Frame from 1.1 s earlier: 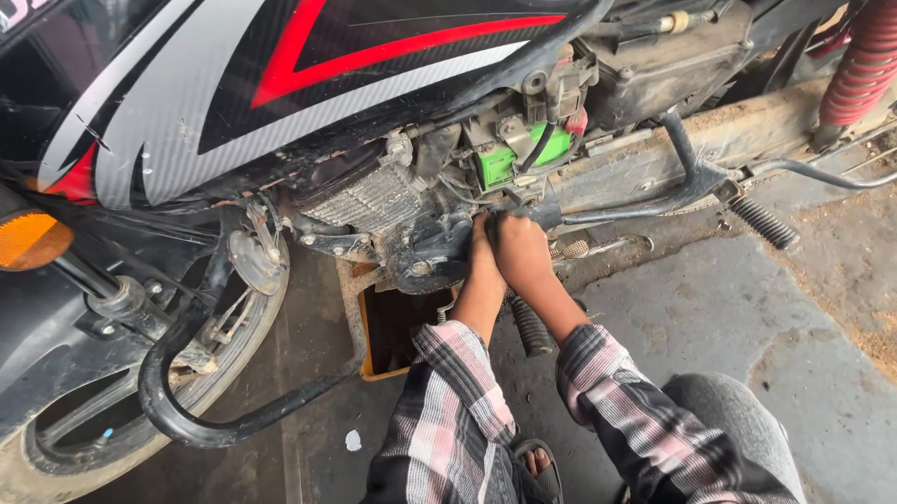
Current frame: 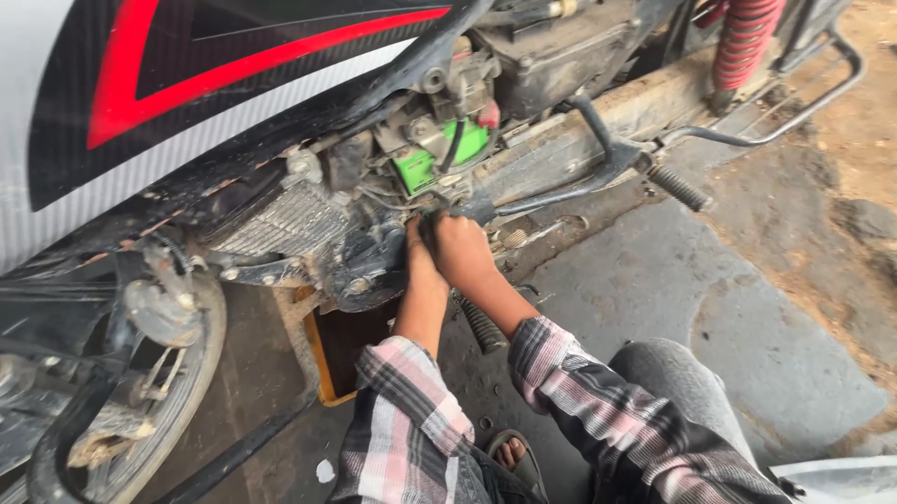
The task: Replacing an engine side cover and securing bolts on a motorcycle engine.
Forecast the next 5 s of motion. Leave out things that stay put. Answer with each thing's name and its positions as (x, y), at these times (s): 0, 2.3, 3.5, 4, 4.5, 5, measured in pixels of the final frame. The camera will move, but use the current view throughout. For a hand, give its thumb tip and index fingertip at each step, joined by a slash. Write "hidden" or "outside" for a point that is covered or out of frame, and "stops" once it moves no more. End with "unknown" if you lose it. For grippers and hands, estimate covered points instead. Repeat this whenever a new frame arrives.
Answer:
metal T-handle socket wrench: hidden (717, 376) (480, 341) (465, 322) (489, 329) (471, 319)
left hand: (413, 214)/(440, 213) (399, 220)/(422, 249) (403, 223)/(423, 247) (422, 238)/(456, 246) (426, 236)/(446, 248) (428, 235)/(448, 240)
right hand: (433, 232)/(446, 228) (811, 480)/(799, 428) (502, 388)/(503, 359) (494, 367)/(486, 371) (585, 390)/(571, 318) (478, 374)/(491, 340)

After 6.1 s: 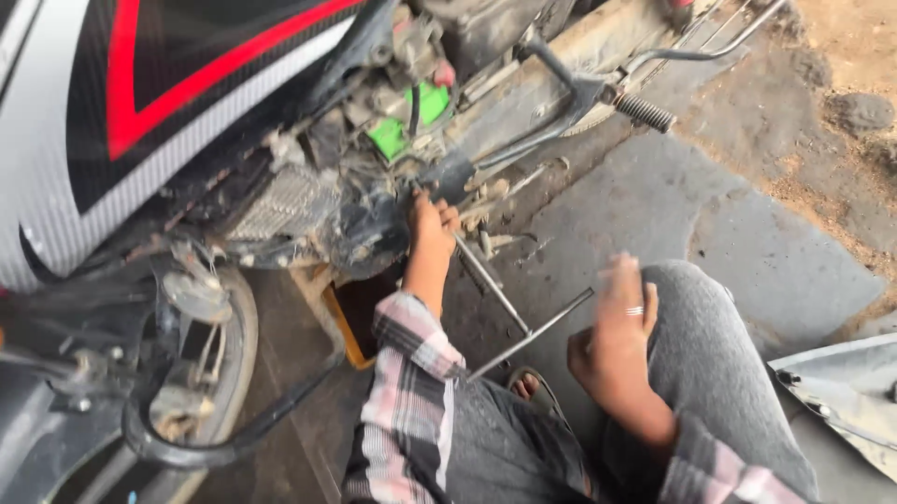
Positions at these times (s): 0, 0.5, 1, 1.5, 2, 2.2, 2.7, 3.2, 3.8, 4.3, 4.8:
metal T-handle socket wrench: (491, 283) (496, 273) (494, 280) (492, 284) (493, 281) (505, 270) (487, 260) (480, 261) (484, 258) (518, 279) (511, 279)
left hand: (423, 184)/(433, 184) (419, 184)/(430, 185) (419, 183)/(434, 185) (422, 179)/(438, 181) (418, 190)/(436, 185) (423, 187)/(442, 190) (420, 187)/(441, 187) (422, 184)/(442, 189) (426, 183)/(443, 189) (441, 188)/(459, 193) (433, 186)/(453, 192)
right hand: (574, 325)/(633, 266) (547, 342)/(548, 359) (560, 338)/(566, 341) (533, 352)/(544, 348) (531, 348)/(557, 362) (526, 371)/(543, 323) (514, 289)/(512, 301) (485, 328)/(502, 272) (571, 287)/(561, 288) (636, 359)/(622, 357) unknown

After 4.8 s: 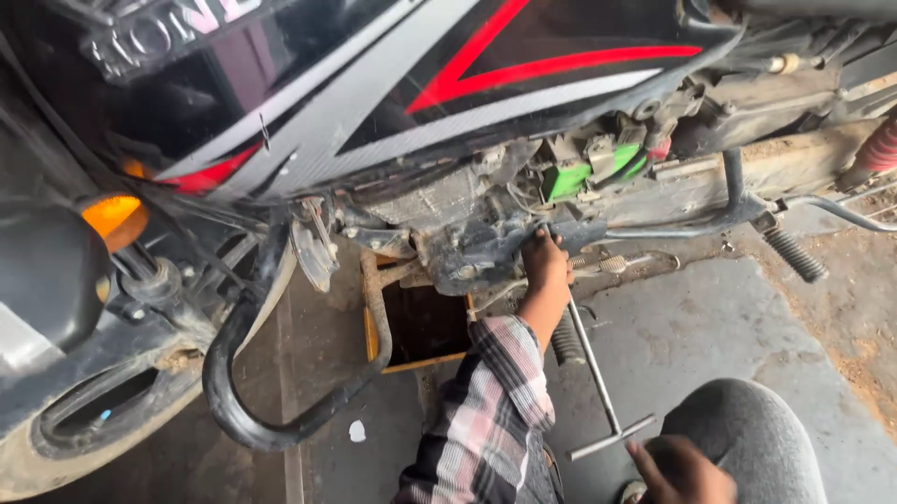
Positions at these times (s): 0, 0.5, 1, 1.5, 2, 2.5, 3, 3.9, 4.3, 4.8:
metal T-handle socket wrench: (586, 347) (592, 351) (588, 353) (573, 347) (577, 335) (598, 333) (579, 353) (579, 340) (584, 336) (569, 331)
left hand: (540, 226)/(559, 240) (546, 230)/(563, 242) (538, 231)/(555, 242) (535, 231)/(556, 237) (535, 218)/(552, 224) (545, 229)/(566, 239) (581, 289)/(576, 293) (584, 294)/(551, 291) (604, 308)/(589, 324) (554, 268)/(561, 280)

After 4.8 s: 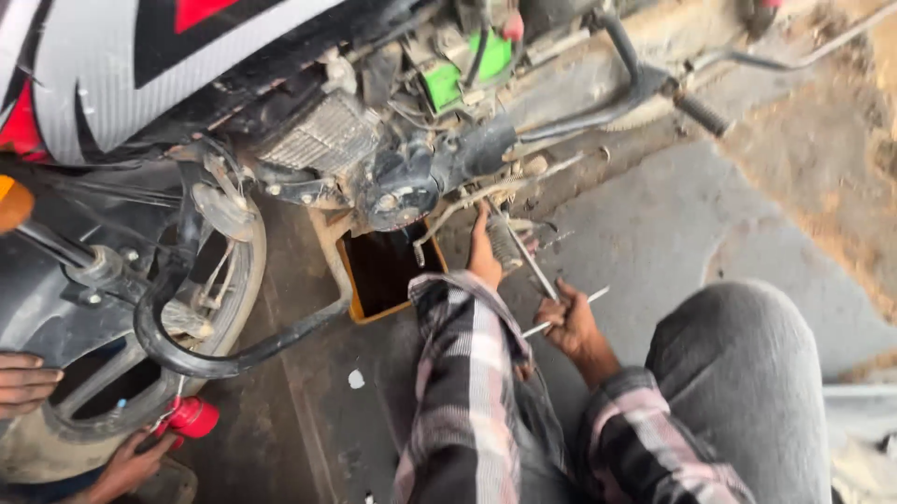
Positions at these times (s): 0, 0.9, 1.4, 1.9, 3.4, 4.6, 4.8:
metal T-handle socket wrench: (528, 260) (537, 260) (530, 264) (528, 242) (520, 248) (519, 248) (521, 257)
left hand: (500, 201)/(513, 212) (511, 194)/(518, 211) (505, 197)/(513, 211) (501, 234)/(527, 227) (515, 232)/(521, 235) (518, 232)/(505, 229) (520, 232)/(514, 233)
right hand: (555, 270)/(546, 279) (558, 276)/(548, 294) (587, 284)/(591, 279) (556, 261)/(536, 272) (552, 269)/(538, 288) (544, 287)/(551, 288) (540, 302)/(541, 284)

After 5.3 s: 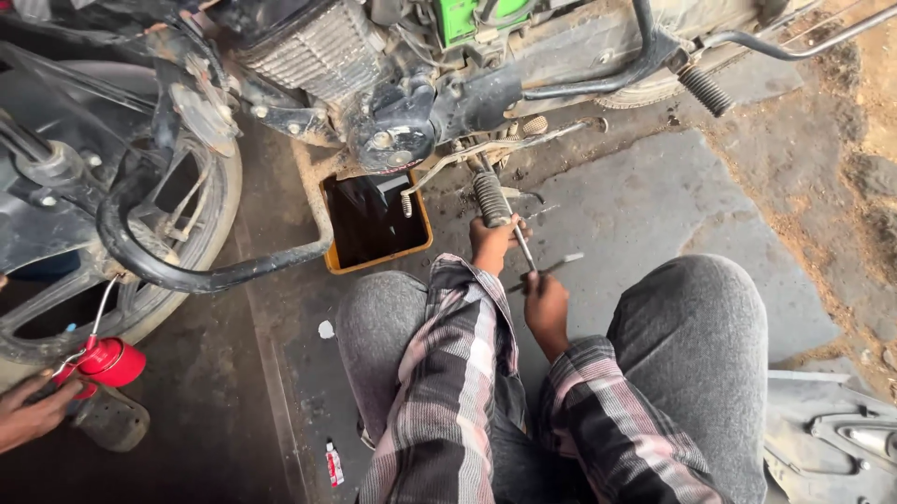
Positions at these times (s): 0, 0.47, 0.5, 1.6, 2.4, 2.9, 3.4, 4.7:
left hand: (516, 214)/(513, 216) (507, 218)/(499, 216) (509, 218)/(502, 216) (534, 184)/(525, 175) (533, 175)/(522, 170) (532, 181)/(518, 175) (525, 207)/(518, 199) (523, 207)/(508, 201)
right hand: (534, 270)/(531, 282) (529, 279)/(547, 284) (526, 282)/(543, 284) (562, 233)/(558, 248) (539, 238)/(550, 230) (554, 245)/(576, 230) (551, 245)/(549, 274) (549, 253)/(525, 259)

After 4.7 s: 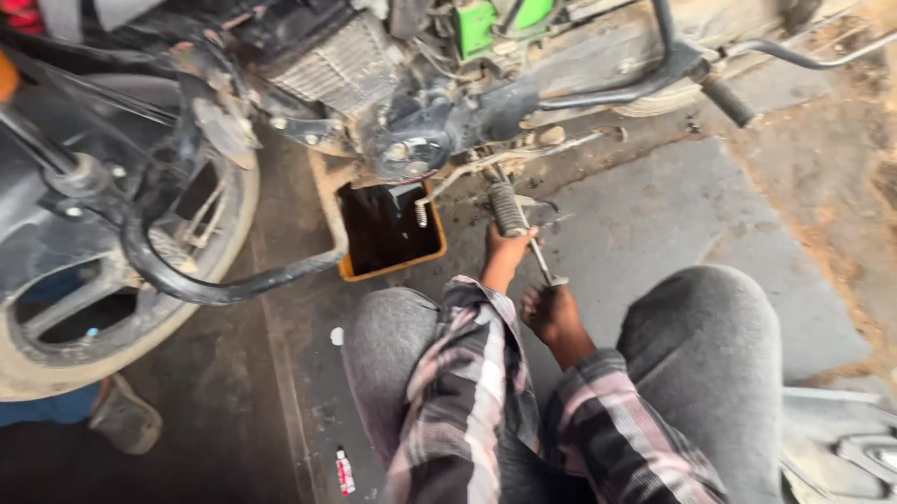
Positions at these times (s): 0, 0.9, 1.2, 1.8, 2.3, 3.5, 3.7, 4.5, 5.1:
metal T-handle socket wrench: hidden (542, 265) (538, 283) (540, 297) (520, 282) (522, 220) (497, 213) (487, 201) (505, 206)
left hand: (535, 228)/(520, 221) (527, 251)/(534, 252) (526, 270)/(535, 271) (542, 283)/(556, 293) (527, 319)/(536, 334) (526, 209)/(536, 232) (499, 200)/(517, 219) (498, 198)/(507, 207) (510, 200)/(519, 203)
right hand: (561, 277)/(535, 282) (667, 232)/(662, 200) (660, 175)/(645, 172) (633, 65)/(656, 36) (683, 110)/(715, 78) (562, 344)/(561, 284) (536, 300)/(528, 259) (509, 286)/(508, 238) (538, 266)/(559, 218)

